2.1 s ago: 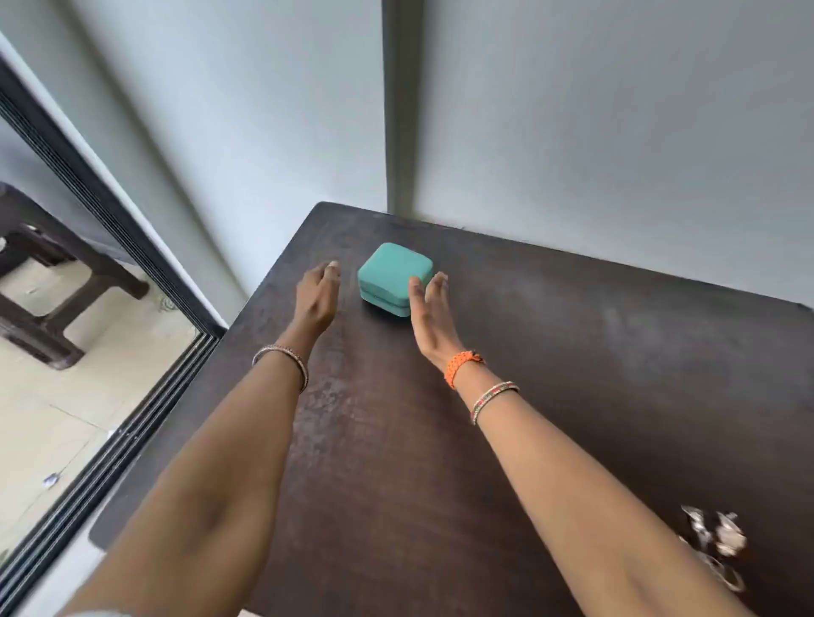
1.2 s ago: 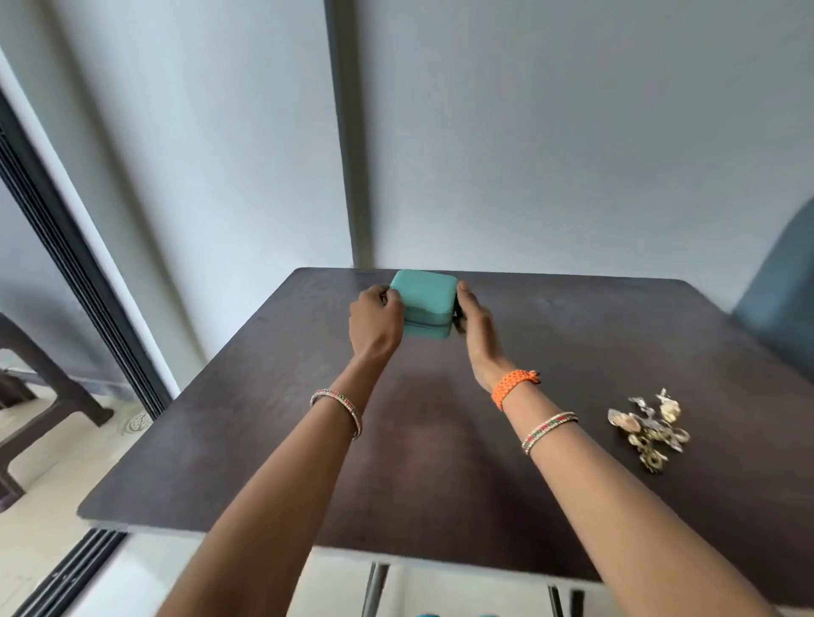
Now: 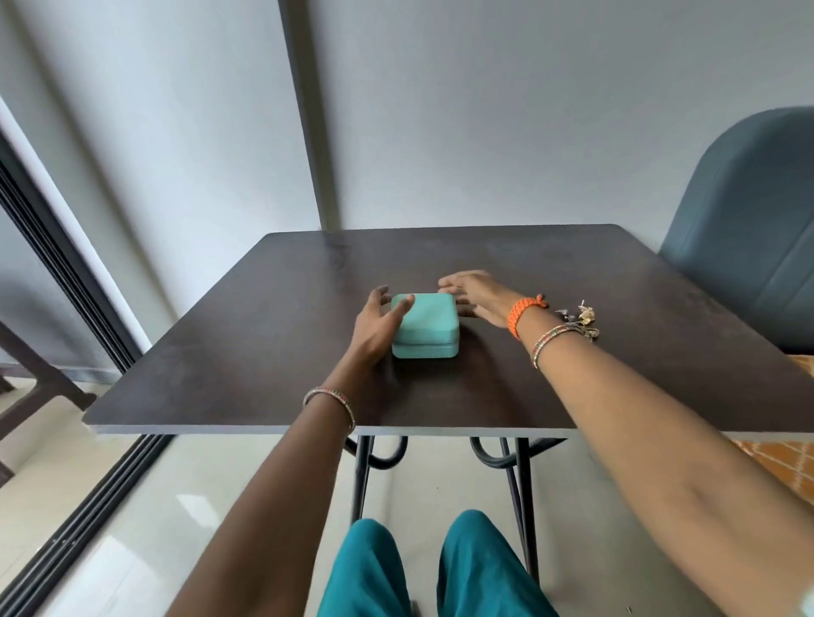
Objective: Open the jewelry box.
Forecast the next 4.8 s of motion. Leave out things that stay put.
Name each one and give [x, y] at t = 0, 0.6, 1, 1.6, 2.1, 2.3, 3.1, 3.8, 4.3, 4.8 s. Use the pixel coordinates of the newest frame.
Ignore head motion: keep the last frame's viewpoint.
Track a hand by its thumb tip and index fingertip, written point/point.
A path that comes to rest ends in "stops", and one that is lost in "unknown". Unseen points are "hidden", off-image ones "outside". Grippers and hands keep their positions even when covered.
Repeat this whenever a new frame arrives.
left hand: [412, 302]/[398, 293] [415, 304]/[413, 306] [405, 305]/[414, 308] [403, 307]/[410, 312] [408, 309]/[414, 312] [408, 309]/[413, 315] [404, 308]/[412, 306] [403, 307]/[413, 312] [399, 305]/[405, 316] [397, 307]/[401, 321]
right hand: [447, 287]/[433, 292] [457, 300]/[439, 303] [464, 318]/[438, 310] [464, 309]/[456, 315] [469, 306]/[455, 307] [466, 319]/[445, 314] [463, 314]/[445, 320] [463, 319]/[446, 321] [465, 319]/[447, 322] [457, 322]/[443, 320]

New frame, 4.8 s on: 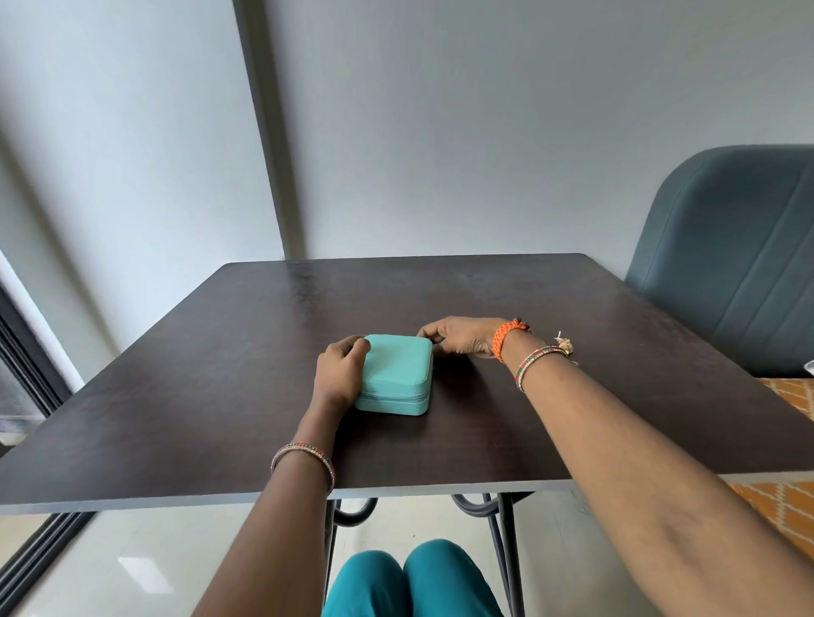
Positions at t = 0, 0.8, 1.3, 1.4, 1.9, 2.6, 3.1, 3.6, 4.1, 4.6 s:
left hand: [364, 344]/[368, 359] [357, 340]/[361, 360] [352, 340]/[360, 357] [359, 342]/[364, 350] [346, 322]/[344, 340] [373, 395]/[347, 405] [346, 391]/[345, 414] [334, 351]/[341, 359] [344, 339]/[355, 342] [344, 338]/[356, 343]
right hand: [430, 358]/[415, 356] [447, 379]/[450, 387] [410, 400]/[413, 405] [381, 405]/[385, 408] [394, 358]/[391, 342] [389, 393]/[363, 340] [382, 390]/[361, 338] [390, 392]/[362, 340] [391, 393]/[362, 341] [391, 391]/[371, 334]

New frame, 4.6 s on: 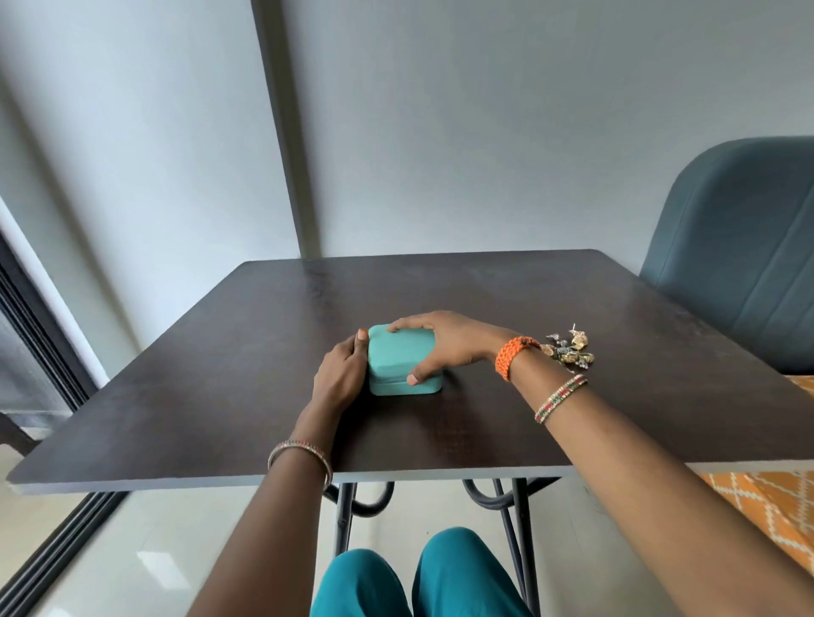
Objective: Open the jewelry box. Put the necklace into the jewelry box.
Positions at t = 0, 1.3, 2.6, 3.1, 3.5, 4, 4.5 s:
left hand: [362, 328]/[373, 335] [378, 350]/[382, 323] [362, 350]/[376, 340] stops
right hand: [408, 379]/[388, 325] [425, 301]/[445, 331] [398, 322]/[393, 325] [389, 334]/[387, 329] [395, 345]/[391, 331] [389, 342]/[387, 328] [381, 350]/[393, 348]

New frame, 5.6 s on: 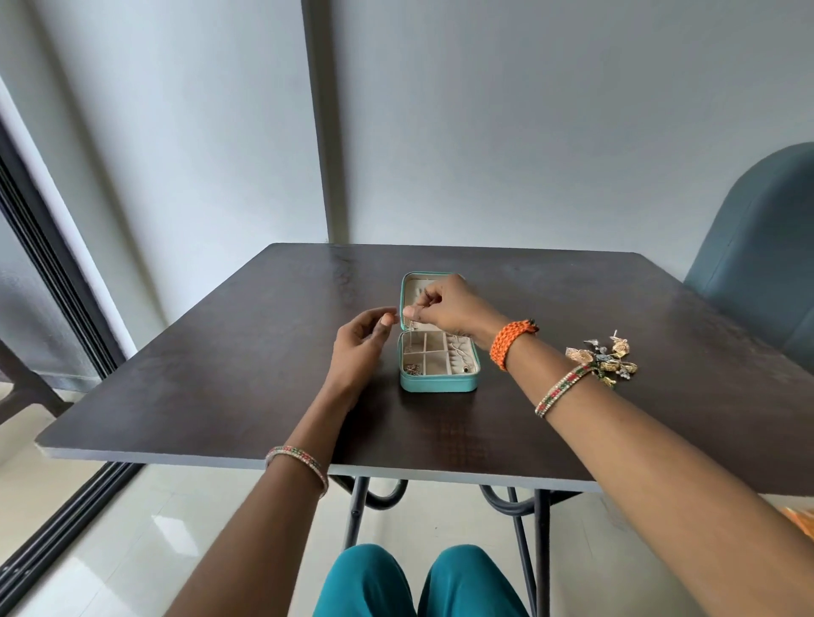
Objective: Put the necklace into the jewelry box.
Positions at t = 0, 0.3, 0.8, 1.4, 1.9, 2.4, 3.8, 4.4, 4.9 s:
short thin silver chain necklace: [406, 318] [429, 293] [519, 293] [582, 337] [566, 358] [545, 363] [528, 367] stops
left hand: [391, 316]/[401, 312] [421, 291]/[430, 299] [475, 310]/[474, 324] [531, 363]/[554, 373] [573, 391]/[569, 401] [557, 411]/[551, 411] [481, 320]/[504, 327] [411, 313]/[412, 295] [388, 330]/[385, 297]
right hand: [403, 312]/[416, 318] [430, 283]/[431, 290] [550, 264]/[552, 256] [599, 300]/[592, 294] [539, 307]/[544, 316] [505, 317]/[512, 320] [535, 298]/[525, 298] [552, 295]/[537, 294] [430, 330]/[428, 313]

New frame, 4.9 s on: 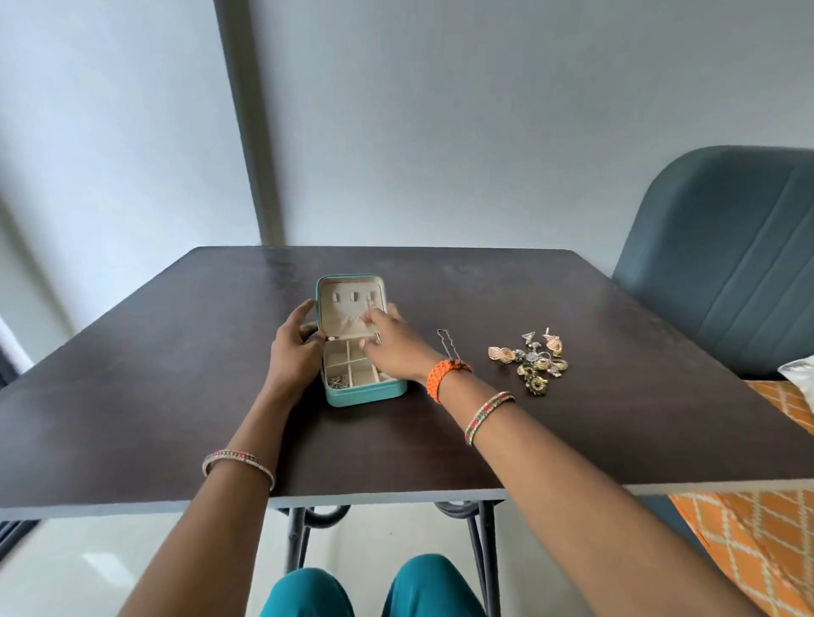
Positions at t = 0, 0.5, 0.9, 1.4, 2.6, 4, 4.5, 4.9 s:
teal jewelry box: [357, 349] [323, 349] [331, 344] [329, 359] stops
long silver chain necklace: [337, 382] [337, 382] hidden hidden [410, 284] [354, 379] [374, 382] [378, 396]
left hand: [321, 340]/[317, 305] [298, 349]/[314, 314] [304, 338]/[291, 308] [271, 344]/[262, 322] [350, 308]/[361, 339] [372, 281]/[368, 297] [361, 275]/[355, 306] [353, 286]/[350, 311]
right hand: [365, 338]/[363, 320] [334, 368]/[340, 351] [310, 379]/[311, 373] [311, 379]/[318, 376] [472, 234]/[460, 229] [370, 302]/[366, 302] [379, 276]/[378, 299] [368, 315]/[364, 335]

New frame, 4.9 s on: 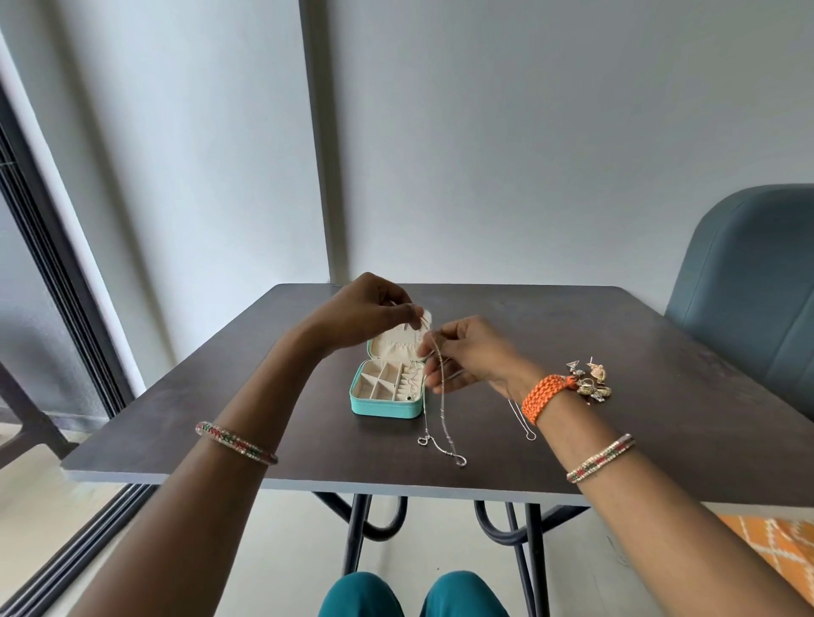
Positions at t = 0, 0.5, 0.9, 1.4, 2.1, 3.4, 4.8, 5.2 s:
long silver chain necklace: [435, 401] [461, 371] [483, 346] [485, 324] [438, 344] [473, 357] [495, 349] [496, 356]
left hand: [417, 310]/[413, 330] [370, 365]/[382, 378] [406, 366]/[405, 368] [402, 377]/[399, 384] [337, 343]/[341, 350] [402, 372]/[374, 397] [438, 402]/[452, 414] [465, 433]/[483, 454]
right hand: [427, 335]/[423, 352] [510, 294]/[520, 306] [538, 274]/[527, 287] [579, 285]/[574, 275] [500, 330]/[500, 330] [538, 269]/[539, 286] [530, 272]/[519, 272] [509, 275]/[499, 277]

